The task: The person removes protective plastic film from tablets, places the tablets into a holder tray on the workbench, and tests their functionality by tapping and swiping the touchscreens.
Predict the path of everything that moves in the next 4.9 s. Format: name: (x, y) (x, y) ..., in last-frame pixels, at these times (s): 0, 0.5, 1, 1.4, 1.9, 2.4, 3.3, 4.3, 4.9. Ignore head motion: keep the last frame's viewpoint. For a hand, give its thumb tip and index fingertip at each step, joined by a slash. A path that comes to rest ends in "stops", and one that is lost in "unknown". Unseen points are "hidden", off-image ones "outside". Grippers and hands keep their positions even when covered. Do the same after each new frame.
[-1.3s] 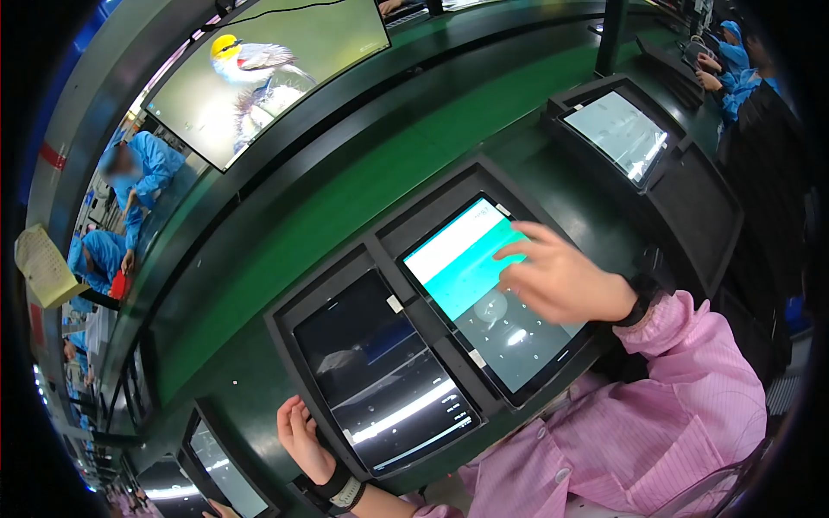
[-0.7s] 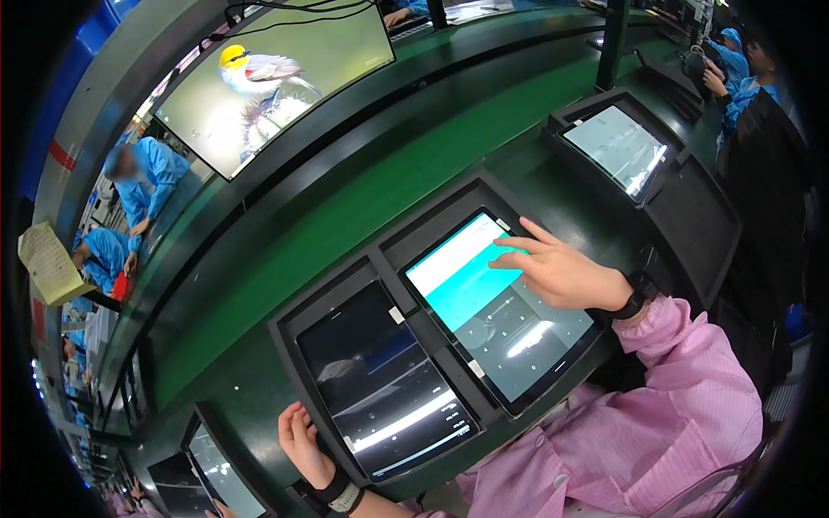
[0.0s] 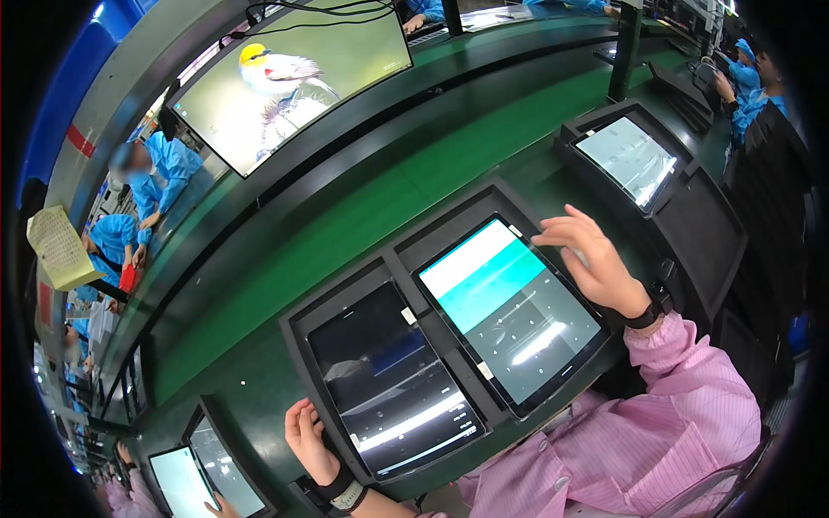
black tray holding two tablets: (447, 334) (447, 334) (447, 334) (447, 334) (447, 334) (444, 333) (415, 290) (344, 204) (312, 224)
left hand: (304, 409)/(306, 401) (302, 409)/(305, 402) (302, 409)/(307, 402) (301, 409)/(305, 401) (303, 410)/(307, 403) (308, 408)/(310, 402) (380, 428)/(306, 398) (293, 316)/(267, 314) (445, 305)/(439, 291)
right hand: (572, 253)/(548, 234) (570, 257)/(563, 240) (570, 256)/(563, 240) (570, 257)/(562, 240) (582, 328)/(578, 257) (563, 385)/(531, 322) (560, 292)/(560, 209) (624, 225)/(640, 197) (667, 249)/(677, 236)

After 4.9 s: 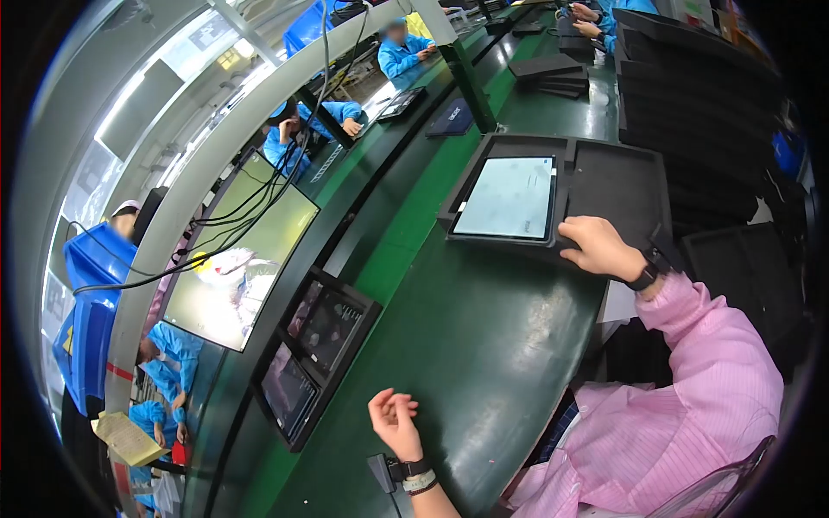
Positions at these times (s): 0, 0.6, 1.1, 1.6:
black two-slot foam tray: (563, 197) (451, 378) (452, 422) (438, 419)
tablet with white screen: (506, 198) (429, 443) (453, 467) (455, 471)
left hand: (397, 398)/(389, 390) outside/(394, 500) outside outside/(447, 517)
right hand: (565, 256)/(568, 240) (530, 422)/(528, 413) (532, 436)/(518, 431) (518, 434)/(504, 421)

